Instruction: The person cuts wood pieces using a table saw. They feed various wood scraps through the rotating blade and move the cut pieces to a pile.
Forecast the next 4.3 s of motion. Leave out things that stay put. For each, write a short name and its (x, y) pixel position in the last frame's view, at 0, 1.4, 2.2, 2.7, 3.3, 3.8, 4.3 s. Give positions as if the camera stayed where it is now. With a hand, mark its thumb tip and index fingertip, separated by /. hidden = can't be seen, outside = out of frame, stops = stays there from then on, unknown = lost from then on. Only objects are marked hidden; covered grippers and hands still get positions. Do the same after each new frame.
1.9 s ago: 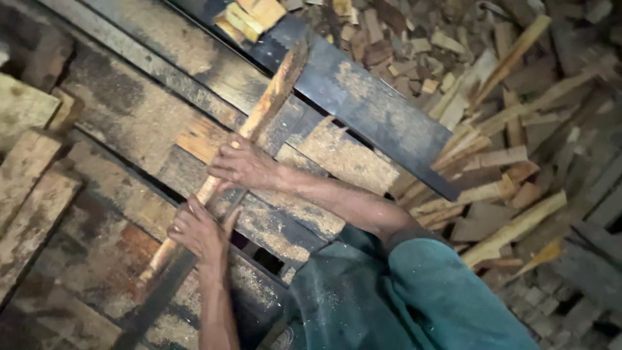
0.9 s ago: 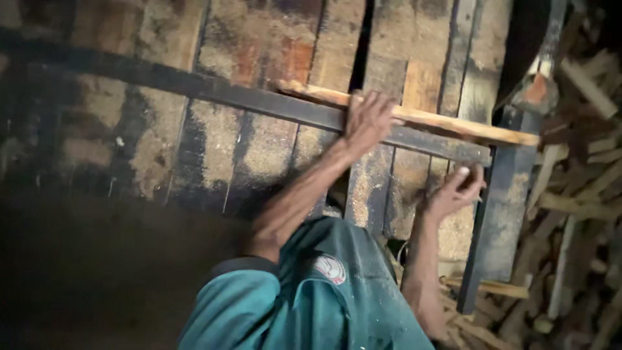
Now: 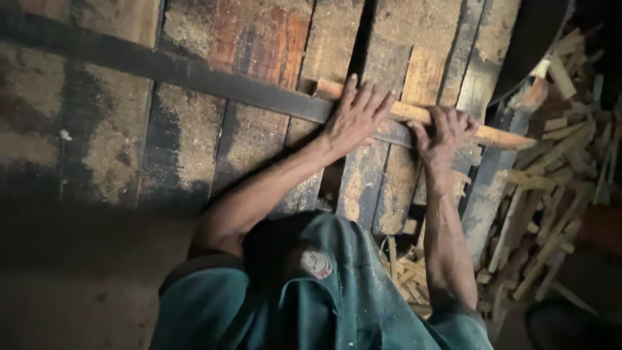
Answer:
orange-brown wood slat: (423, 115) (435, 121) outside hidden hidden hidden hidden
bright yellow wood slat: hidden hidden outside outside (421, 121) (422, 104) (403, 104)
sliding wooden saw table with metal fence: (290, 49) (331, 59) (322, 39) (322, 39) (322, 39) (345, 32) (322, 47)
left hand: (372, 144)/(392, 92) (392, 144)/(409, 85) outside outside (413, 131)/(427, 104) (396, 130)/(420, 80) (403, 144)/(431, 92)
right hand: (407, 124)/(430, 111) (428, 121)/(450, 102) outside outside (425, 129)/(447, 113) (437, 118)/(456, 103) (436, 123)/(453, 106)

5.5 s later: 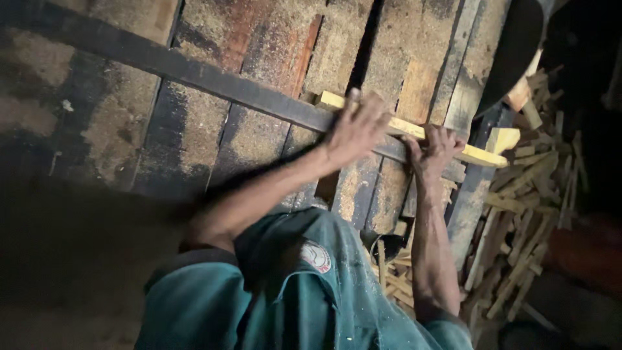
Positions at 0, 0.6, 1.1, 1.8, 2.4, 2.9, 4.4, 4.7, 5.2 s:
bright yellow wood slat: (413, 129) (420, 147) (420, 115) (443, 150) hidden hidden hidden hidden hidden
yellow slat with dark-spotted edge: outside outside outside outside outside (370, 88) (385, 134) (470, 146) (397, 134)
sliding wooden saw table with metal fence: (301, 49) (318, 58) (338, 45) (310, 65) (310, 65) (310, 65) (317, 50) (299, 49) (299, 49)
left hand: (378, 156)/(392, 119) (368, 166)/(387, 122) (375, 142)/(391, 82) (380, 49)/(384, 23) outside (373, 84)/(383, 74) (392, 145)/(390, 125) (445, 142)/(444, 121) (367, 160)/(379, 119)
right hand: (404, 138)/(427, 128) (408, 148)/(428, 144) (419, 121)/(437, 108) (434, 153)/(449, 137) outside (371, 95)/(402, 70) (427, 174)/(440, 167) (493, 167)/(488, 145) (379, 132)/(400, 123)

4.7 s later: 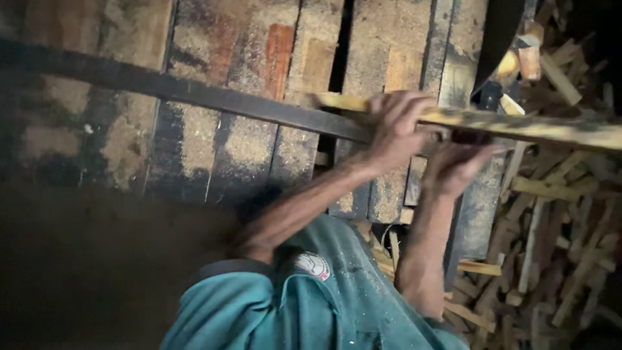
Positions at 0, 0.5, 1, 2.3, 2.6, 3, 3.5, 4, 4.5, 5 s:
yellow slat with dark-spotted edge: (471, 121) (377, 119) (381, 124) (430, 74) hidden hidden hidden hidden hidden hidden
dark reddish-brown wood slat: outside outside outside outside outside outside (395, 112) (416, 142) (442, 114) (415, 143)
sliding wooden saw table with metal fence: (278, 56) (278, 56) (264, 71) (284, 72) (284, 72) (284, 72) (284, 72) (310, 72) (303, 62) (286, 96)
left hand: (438, 125)/(432, 103) (364, 159)/(365, 115) (348, 158)/(351, 114) (299, 17)/outside outside (242, 28)/outside (357, 147)/(364, 94) (365, 162)/(367, 119) (383, 135)/(395, 82) (375, 144)/(368, 132)
right hand: (493, 144)/(485, 120) (370, 127)/(390, 113) (367, 137)/(387, 126) (410, 97)/(417, 80) unknown

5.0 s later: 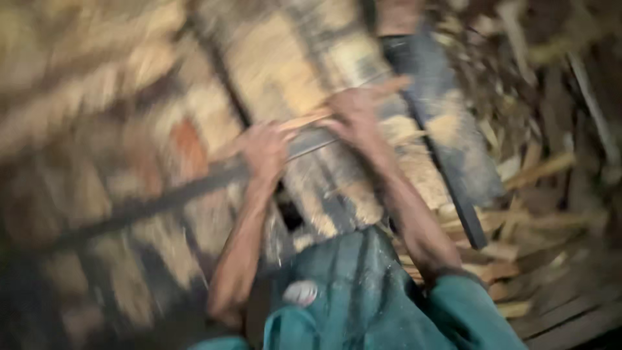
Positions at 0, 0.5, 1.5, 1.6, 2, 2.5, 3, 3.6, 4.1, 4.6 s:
dark reddish-brown wood slat: (309, 119) (282, 98) (264, 119) (271, 118) (275, 77) (293, 72) hidden hidden hidden hidden
pale speckled slat with pointed end: outside outside outside outside outside outside outside (69, 96) (257, 78) (286, 52)
sliding wooden saw table with metal fence: (188, 146) (126, 159) (132, 141) (144, 138) (168, 116) (170, 127) (146, 130) (146, 130) (146, 130) (155, 106)
left hand: (290, 136)/(278, 129) (313, 116)/(299, 105) (274, 163)/(240, 128) (274, 165)/(243, 130) (264, 132)/(226, 95) (255, 117)/(242, 105) outside (135, 124)/(110, 92) (270, 114)/(260, 83) (278, 119)/(247, 69)
right hand: (324, 126)/(334, 105) (307, 112)/(301, 91) (271, 133)/(274, 111) (270, 132)/(273, 109) (260, 91)/(264, 65) (280, 98)/(282, 70) (465, 159)/(491, 163) (425, 138)/(440, 131) (272, 98)/(275, 73) (278, 82)/(281, 56)

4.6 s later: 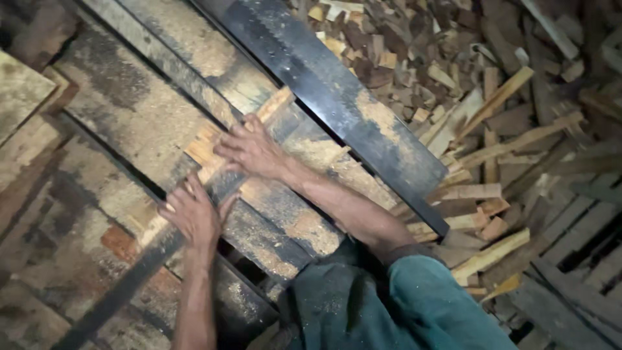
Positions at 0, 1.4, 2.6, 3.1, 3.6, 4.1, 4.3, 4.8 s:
pale speckled slat with pointed end: (216, 165) (211, 136) (259, 168) (257, 174) (259, 167) (207, 118) (230, 149) hidden
sliding wooden saw table with metal fence: (117, 241) (103, 286) (95, 289) (112, 277) (120, 273) (96, 255) (122, 256) (126, 274)
left hand: (239, 197)/(188, 170) (246, 214)/(244, 201) (237, 229)/(191, 219) (247, 224)/(205, 210) (246, 219)/(198, 205) (207, 202)/(156, 174) (199, 208)/(181, 201) outside
right hand: (223, 170)/(215, 146) (196, 208)/(204, 176) (215, 215)/(217, 191) (218, 220)/(212, 188) (221, 210)/(217, 186) (180, 178)/(176, 153) (200, 194)/(200, 166) (185, 280)/(184, 263)

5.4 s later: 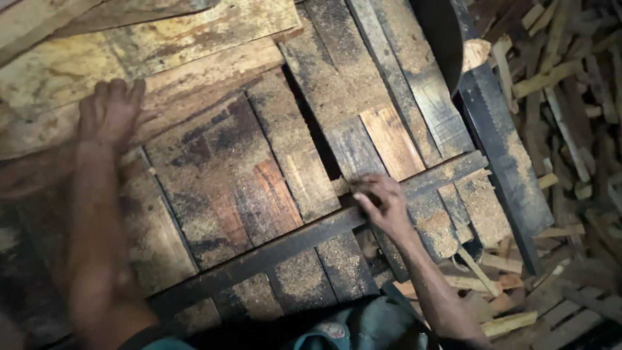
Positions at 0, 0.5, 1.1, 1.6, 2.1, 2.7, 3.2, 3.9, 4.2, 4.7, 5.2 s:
tan wood slat with tapered end: (146, 97) (173, 123) (366, 165) (359, 146) (351, 166) (464, 152) (374, 165) (363, 170) (372, 169) (370, 144) (391, 153)
sliding wooden saw table with metal fence: (275, 192) (275, 192) (275, 192) (270, 158) (255, 205) (240, 184) (240, 184) (240, 184) (233, 185) (265, 190) (274, 199)
left hand: (160, 117)/(141, 86) (177, 133)/(164, 125) (364, 175)/(362, 161) (354, 181)/(340, 146) (366, 187)/(349, 162) (451, 164)/(435, 146) (365, 204)/(352, 178) (337, 207)/(316, 175) (343, 206)/(322, 172) (351, 192)/(327, 150) (361, 207)/(335, 172)
right hand: (357, 196)/(360, 188) (365, 202)/(366, 192) (372, 171)/(377, 151) (370, 158)/(375, 138) (371, 164)/(375, 147) (491, 177)/(488, 144) (371, 174)/(381, 155) (356, 177)/(367, 162) (364, 181)/(375, 165) (362, 164)/(366, 139) (375, 168)/(378, 145)

